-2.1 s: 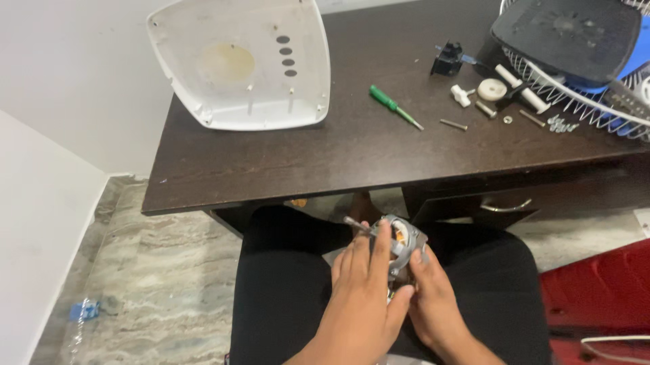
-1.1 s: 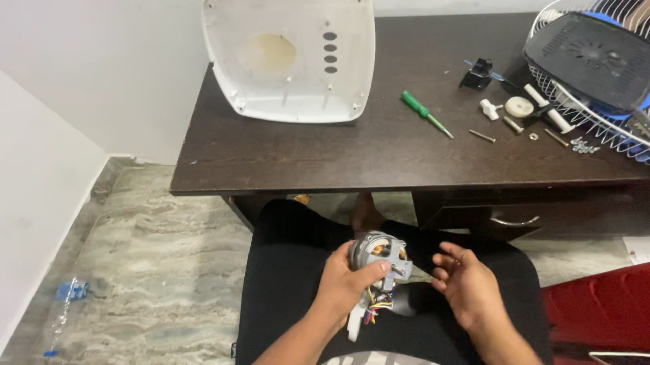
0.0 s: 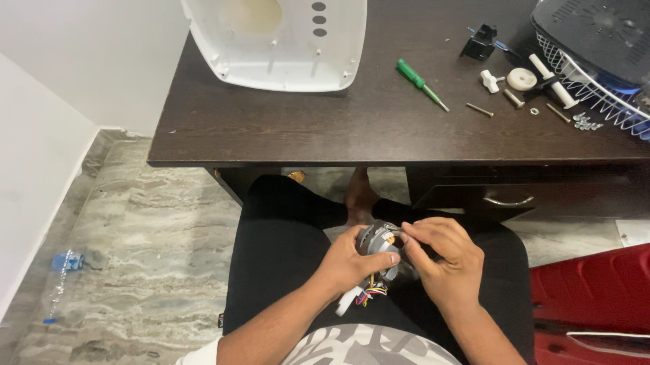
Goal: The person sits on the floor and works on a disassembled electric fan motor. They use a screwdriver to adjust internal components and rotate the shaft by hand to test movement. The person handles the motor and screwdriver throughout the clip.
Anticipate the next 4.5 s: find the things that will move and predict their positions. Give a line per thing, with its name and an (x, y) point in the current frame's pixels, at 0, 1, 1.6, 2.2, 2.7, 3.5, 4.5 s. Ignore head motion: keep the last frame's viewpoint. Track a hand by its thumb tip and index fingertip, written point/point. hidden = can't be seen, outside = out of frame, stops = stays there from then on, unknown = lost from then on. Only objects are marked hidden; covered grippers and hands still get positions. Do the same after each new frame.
green-handled screwdriver: (421, 84) (421, 84) (421, 84) (421, 84) (421, 84) (421, 84) (428, 96)
left hand: (395, 259)/(385, 241) (403, 269)/(383, 242) (406, 273)/(382, 241) (408, 272)/(380, 238) (405, 268)/(380, 239) (404, 269)/(374, 241) (391, 247)/(392, 243)
right hand: (404, 237)/(405, 225) (409, 240)/(407, 235) (407, 239)/(415, 236) (408, 241)/(415, 234) (410, 239)/(414, 234) (405, 242)/(412, 236) (419, 96)/(428, 78)

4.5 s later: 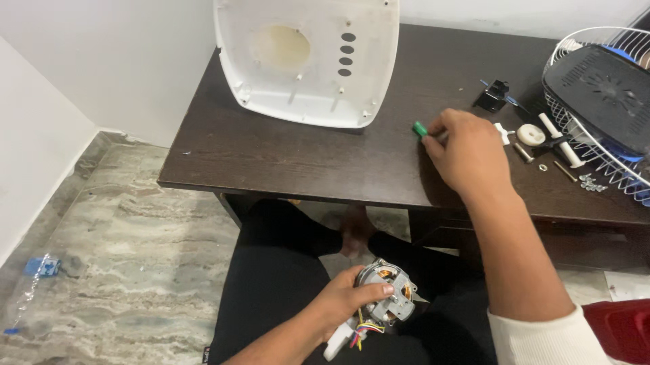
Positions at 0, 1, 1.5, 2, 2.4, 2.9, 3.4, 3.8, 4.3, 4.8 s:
grey metal fan motor with wires: (385, 291) (387, 293) (392, 297) (439, 202) (439, 156) (448, 145) (450, 145) (444, 152) stops
green-handled screwdriver: (435, 144) (421, 267) (454, 277) (522, 261) (524, 174) (526, 194) (518, 184) (516, 173) (515, 170) (512, 169)
left hand: (389, 288)/(388, 282) (394, 290)/(387, 283) (409, 302)/(392, 283) (468, 245)/(437, 160) (457, 183)/(441, 128) (464, 170)/(456, 103) (462, 169)/(474, 121) (458, 170)/(472, 122) stops
right hand: (426, 143)/(435, 127) (428, 278)/(444, 258) (464, 295)/(497, 284) (549, 256)/(550, 255) (548, 182)/(562, 172) (532, 196)/(534, 195) (517, 195)/(529, 182) (521, 178)/(530, 166) (514, 174)/(523, 164) (516, 177)/(521, 168)

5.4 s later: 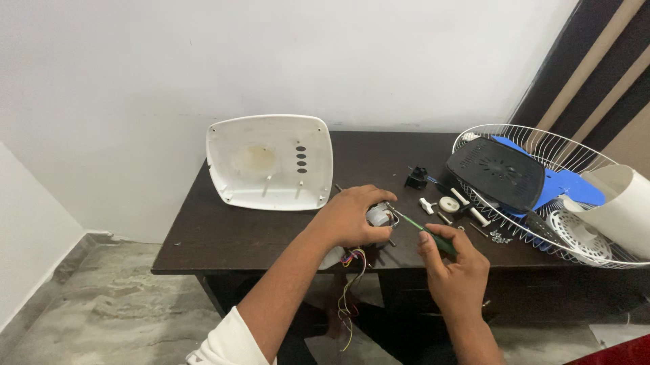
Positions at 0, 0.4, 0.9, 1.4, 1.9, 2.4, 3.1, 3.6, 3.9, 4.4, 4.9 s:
left hand: (383, 235)/(392, 200) (385, 235)/(392, 200) (385, 237)/(392, 201) (385, 235)/(393, 199) (385, 236)/(392, 200) (387, 235)/(383, 182) (386, 234)/(385, 199) (387, 234)/(381, 191) (387, 236)/(383, 195) (385, 239)/(381, 201) (384, 240)/(380, 204)

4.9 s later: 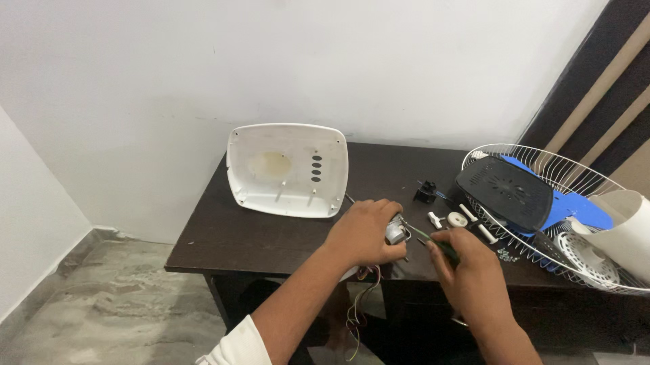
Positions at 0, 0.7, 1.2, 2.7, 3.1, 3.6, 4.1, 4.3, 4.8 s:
right hand: (430, 248)/(436, 240) (432, 249)/(435, 242) (426, 241)/(439, 240) (431, 232)/(427, 240) (427, 244)/(427, 235) (426, 245)/(431, 243) (424, 241)/(435, 235) (429, 245)/(433, 239) (424, 249)/(429, 243)

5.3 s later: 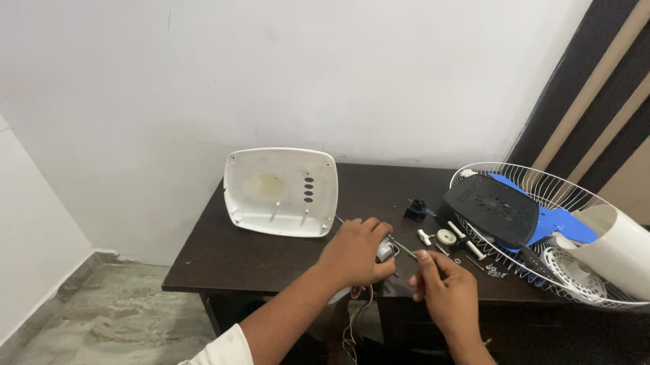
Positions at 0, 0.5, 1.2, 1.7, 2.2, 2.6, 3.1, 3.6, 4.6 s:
right hand: (419, 254)/(412, 259) (413, 263)/(418, 259) (413, 275)/(413, 259) (417, 277)/(428, 267) (422, 261)/(419, 266) (413, 275)/(421, 263) (419, 266)/(430, 259) (423, 258)/(428, 255) (423, 266)/(431, 263)

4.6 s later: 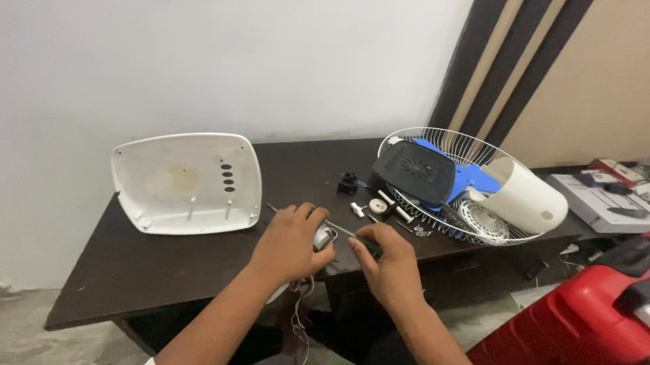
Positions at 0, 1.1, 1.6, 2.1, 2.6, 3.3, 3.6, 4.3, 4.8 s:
right hand: (352, 242)/(360, 238) (353, 243)/(364, 232) (356, 241)/(364, 243) (355, 243)/(356, 237) (354, 240)/(356, 241) (350, 239)/(342, 245) (351, 250)/(357, 241) (351, 249)/(360, 240) (351, 238)/(356, 236)

